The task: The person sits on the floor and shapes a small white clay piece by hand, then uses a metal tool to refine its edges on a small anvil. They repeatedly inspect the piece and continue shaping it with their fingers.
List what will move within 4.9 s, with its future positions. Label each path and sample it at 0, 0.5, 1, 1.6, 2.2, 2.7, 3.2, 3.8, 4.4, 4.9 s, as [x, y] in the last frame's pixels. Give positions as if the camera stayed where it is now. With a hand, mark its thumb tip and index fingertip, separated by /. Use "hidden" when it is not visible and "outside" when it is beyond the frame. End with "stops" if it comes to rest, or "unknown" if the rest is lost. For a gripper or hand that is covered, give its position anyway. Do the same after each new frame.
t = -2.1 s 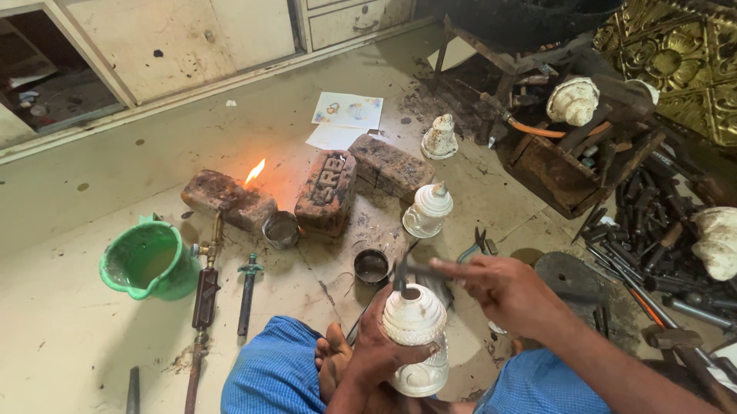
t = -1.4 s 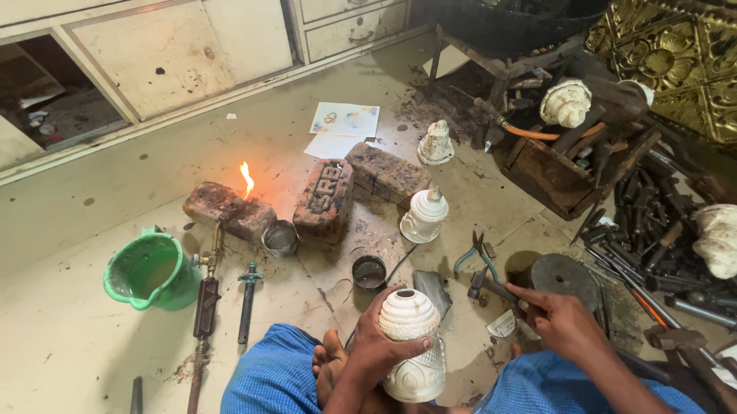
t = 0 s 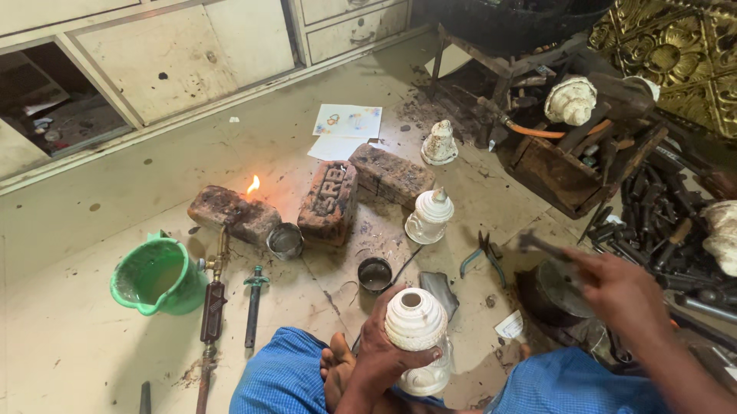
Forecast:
small metal hammer: [567, 255] [592, 292] [586, 295] [593, 294] [585, 299] stops
large white embossed vessel with a top hole: [418, 339] [413, 337] [359, 298] [323, 298] [323, 299] [316, 291] [324, 292] [320, 299] [321, 297] [322, 292]
small rounded silver cup piece: hidden hidden [425, 347] [425, 347] [425, 347] [425, 314] [343, 265] [304, 266] [307, 266] [311, 265]
left hand: [438, 357]/[408, 290] [434, 356]/[405, 291] [379, 329]/[345, 259] [345, 314]/[302, 267] [344, 316]/[292, 263] [314, 314]/[298, 296] [310, 294]/[287, 267] [310, 290]/[298, 264] [312, 289]/[297, 261] [309, 284]/[286, 256]
right hand: [581, 284]/[569, 258] [592, 306]/[590, 280] [587, 308]/[590, 284] [585, 303]/[592, 282] [455, 350]/[440, 324] [425, 332]/[422, 310] [348, 283]/[341, 247] [314, 283]/[300, 234] [312, 282]/[298, 232] [388, 308]/[392, 257]

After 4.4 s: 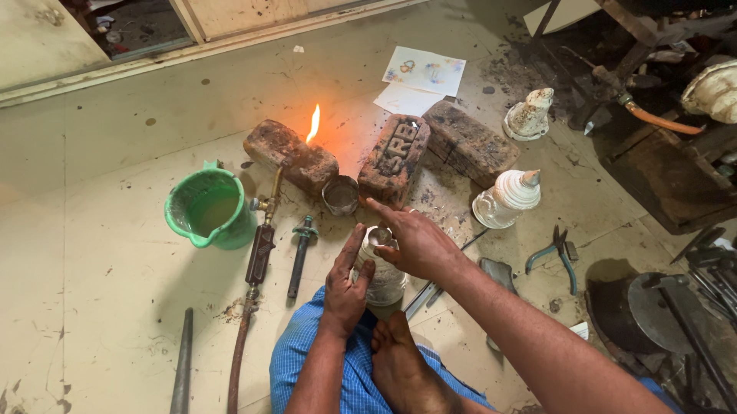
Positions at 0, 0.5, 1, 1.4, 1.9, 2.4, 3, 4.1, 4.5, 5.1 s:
left hand: [374, 260]/[362, 226] [373, 254]/[352, 219] [395, 252]/[367, 216] [394, 249]/[376, 221] [391, 248]/[377, 221] [390, 249]/[373, 220] [390, 249]/[376, 225] [384, 264]/[338, 211] [372, 258]/[349, 223] [376, 256]/[356, 228]
right hand: [377, 253]/[370, 195] [459, 299]/[472, 244] [474, 343]/[480, 297] [473, 347]/[475, 298] [473, 347]/[475, 299] [473, 347]/[476, 300] [474, 348]/[477, 300] [479, 343]/[484, 298] [483, 345]/[488, 302] [483, 345]/[489, 303]

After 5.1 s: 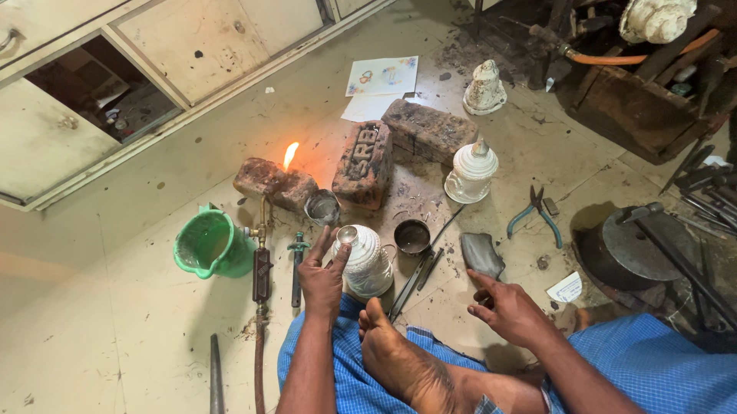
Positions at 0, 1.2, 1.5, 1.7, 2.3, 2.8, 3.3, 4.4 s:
small rounded silver cup piece: [347, 236] [345, 236] [345, 236] [344, 237] [338, 233] [455, 291] [465, 294] [470, 298]
small white cone piece: hidden hidden hidden hidden [485, 310] [507, 296] [510, 284] [502, 291]
left hand: [348, 247]/[330, 227] [356, 244]/[340, 225] [355, 245]/[338, 225] [357, 251]/[324, 215] [352, 239]/[333, 218] [468, 306]/[453, 273] [475, 313]/[470, 277] [479, 317]/[475, 282]
right hand: [470, 309]/[470, 269] [469, 312]/[470, 271] [469, 312]/[470, 271] [474, 306]/[475, 264] [488, 320]/[488, 294] [513, 290]/[518, 290] [530, 281]/[504, 269] [513, 297]/[501, 279]

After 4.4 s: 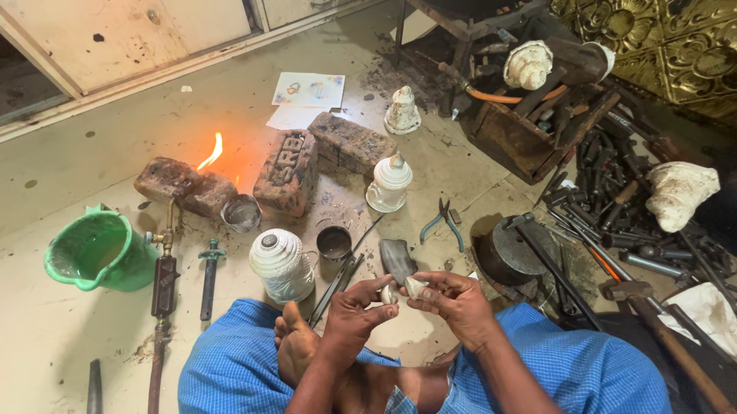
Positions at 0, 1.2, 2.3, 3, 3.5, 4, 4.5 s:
small white cone piece: [416, 286] [401, 297] [400, 299] [409, 295] [418, 292] [422, 295] [413, 299]
right hand: [425, 291]/[415, 276] [415, 300]/[406, 291] [416, 303]/[409, 279] [419, 296]/[414, 286] [429, 292]/[423, 283] stops

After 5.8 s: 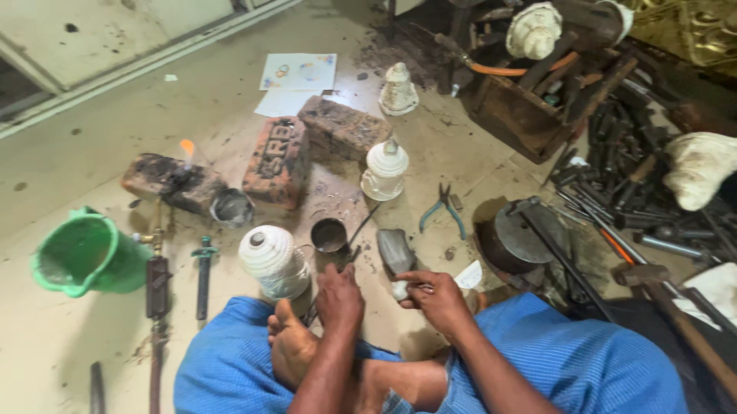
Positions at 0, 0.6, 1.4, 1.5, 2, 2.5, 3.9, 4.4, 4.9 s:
small metal hammer: [556, 253] [556, 253] [556, 253] [556, 253] [556, 253] [556, 253] [556, 253] [556, 253] [538, 239]
small white cone piece: [401, 290] [372, 281] hidden hidden hidden hidden hidden hidden hidden
round-headed steel stake: hidden hidden hidden hidden hidden hidden [726, 216] [499, 264] [427, 244]
left hand: [357, 278]/[355, 270] [380, 285]/[369, 264] [370, 273]/[368, 255] [372, 273]/[370, 255] [440, 287]/[436, 267] [517, 311]/[515, 285] [464, 271]/[456, 247] [486, 266]/[484, 264] [433, 237]/[419, 234]
right hand: [408, 288]/[398, 280] [408, 285]/[407, 270] [527, 247]/[536, 219] [541, 251]/[547, 223] outside outside outside [509, 270]/[500, 245] [548, 263]/[573, 234]

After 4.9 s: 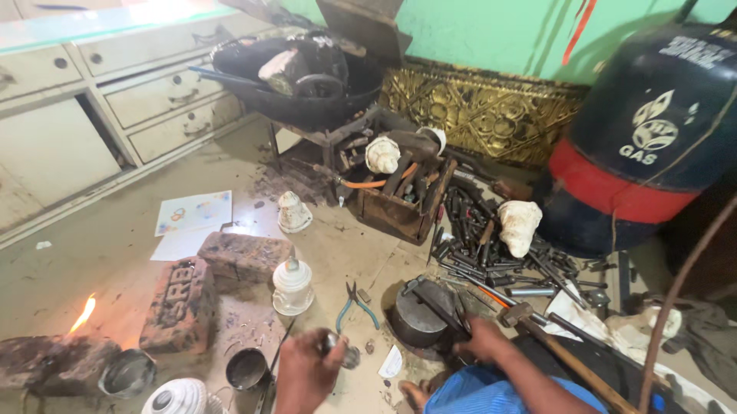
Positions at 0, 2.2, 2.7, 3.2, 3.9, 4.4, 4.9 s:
small metal hammer: [440, 313] hidden [446, 322] [413, 303] [409, 307] [412, 301] [404, 308]
small white cone piece: hidden [366, 320] [381, 314] stops
round-headed steel stake: [339, 350] hidden hidden hidden [402, 301] stops
left hand: [344, 341]/[332, 341] [377, 320]/[371, 309] [391, 321]/[379, 306] [384, 320]/[378, 302] [383, 323]/[379, 307] stops

